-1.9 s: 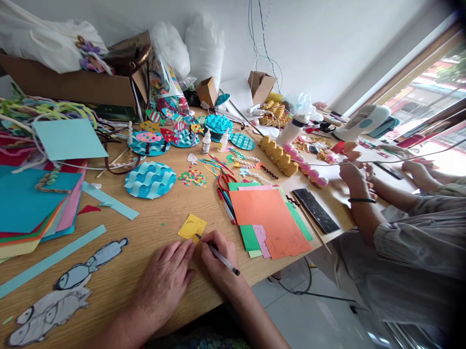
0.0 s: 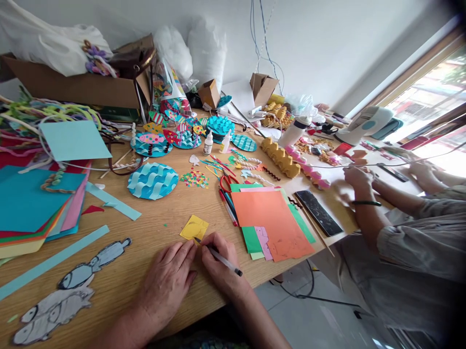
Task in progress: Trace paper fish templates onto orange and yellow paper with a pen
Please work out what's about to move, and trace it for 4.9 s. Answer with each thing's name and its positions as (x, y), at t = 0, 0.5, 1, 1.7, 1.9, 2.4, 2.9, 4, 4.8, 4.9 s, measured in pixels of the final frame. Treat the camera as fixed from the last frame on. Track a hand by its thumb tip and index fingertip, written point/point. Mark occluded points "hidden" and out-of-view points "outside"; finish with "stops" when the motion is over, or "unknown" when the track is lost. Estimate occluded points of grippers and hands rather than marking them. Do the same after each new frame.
pen with black tip: (219, 256) (219, 256) (219, 256) (219, 256) (220, 257) (220, 256) (219, 256) (225, 252) (210, 252) (209, 251)
left hand: (189, 265)/(197, 248) (190, 265)/(198, 248) (190, 265)/(198, 248) (191, 265)/(198, 247) (191, 265)/(198, 248) (191, 265)/(198, 247) (191, 266)/(198, 248) (182, 263)/(194, 247) (178, 258)/(187, 241) (179, 258)/(188, 241)
right hand: (207, 248)/(201, 250) (207, 247)/(202, 249) (207, 247)/(202, 248) (207, 246)/(203, 248) (208, 246)/(203, 248) (209, 246)/(204, 248) (209, 246)/(204, 247) (211, 243)/(210, 244) (199, 243)/(193, 242) (197, 242)/(192, 242)

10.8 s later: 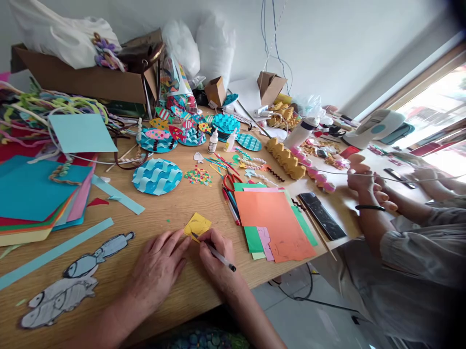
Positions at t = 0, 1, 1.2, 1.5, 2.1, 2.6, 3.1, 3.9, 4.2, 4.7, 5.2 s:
right hand: (204, 243)/(198, 245) (202, 241)/(196, 242) (198, 239)/(192, 239) (198, 239)/(192, 238) (198, 239)/(193, 239) (205, 245)/(200, 246) (203, 243)/(198, 244) stops

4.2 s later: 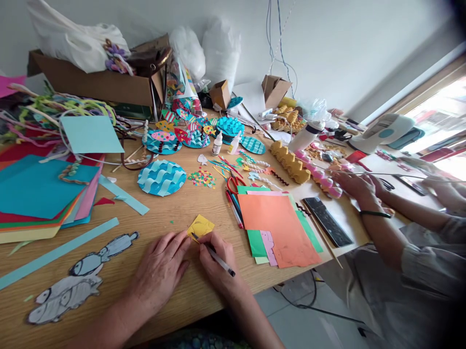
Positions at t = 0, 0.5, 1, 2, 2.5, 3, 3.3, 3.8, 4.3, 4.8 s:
pen with black tip: (214, 255) (214, 255) (214, 255) (214, 256) (214, 254) (214, 255) (213, 255) (219, 255) (219, 218) (205, 216)
left hand: (184, 256)/(192, 241) (185, 255)/(192, 241) (184, 255)/(192, 240) (184, 255)/(193, 241) (183, 255)/(192, 241) (184, 255)/(192, 241) (183, 255)/(192, 241) (184, 255)/(192, 240) (181, 256)/(192, 240) (173, 251)/(184, 237)
right hand: (204, 247)/(198, 246) (204, 246)/(198, 246) (204, 246)/(198, 247) (203, 245)/(198, 247) (204, 245)/(198, 247) (204, 246)/(198, 246) (204, 245)/(198, 246) (207, 243)/(201, 245) (210, 220)/(205, 214) (205, 221)/(196, 212)

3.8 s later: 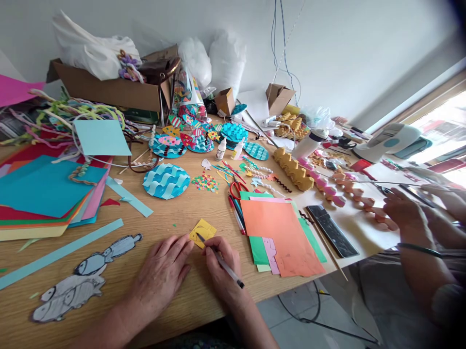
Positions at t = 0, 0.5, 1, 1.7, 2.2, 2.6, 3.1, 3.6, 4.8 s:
pen with black tip: (221, 261) (221, 222) (208, 220) (254, 232) (303, 232) (305, 230) (311, 228) (222, 244) (206, 256)
small yellow paper square: (202, 233) (201, 233) (200, 237) (234, 243) (286, 243) stops
left hand: (185, 259)/(194, 244) (183, 260)/(194, 244) (175, 255)/(187, 240) (182, 252)/(190, 241) (187, 265)/(195, 258) (186, 266)/(194, 259) (182, 263)/(194, 260) unknown
right hand: (210, 248)/(204, 249) (213, 225)/(208, 218) (208, 225)/(199, 216) (248, 229)/(240, 223) (299, 232)/(292, 227) (300, 234)/(293, 228) (302, 225)/(296, 222) (216, 234)/(206, 235) (204, 248)/(188, 245)

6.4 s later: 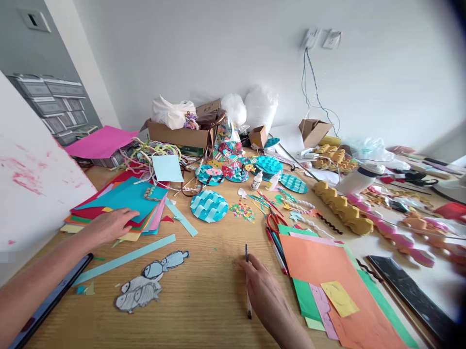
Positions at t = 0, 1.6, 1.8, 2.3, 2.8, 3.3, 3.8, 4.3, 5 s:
long light blue paper strip: (125, 260) (125, 260) (125, 260) (125, 260) (125, 260) (131, 260) (133, 233) (167, 200) (175, 223)
right hand: (254, 278)/(235, 264) (281, 286)/(263, 270) (285, 286)/(268, 272) (272, 293)/(256, 282) (255, 292)/(242, 277) (257, 289)/(246, 276) stops

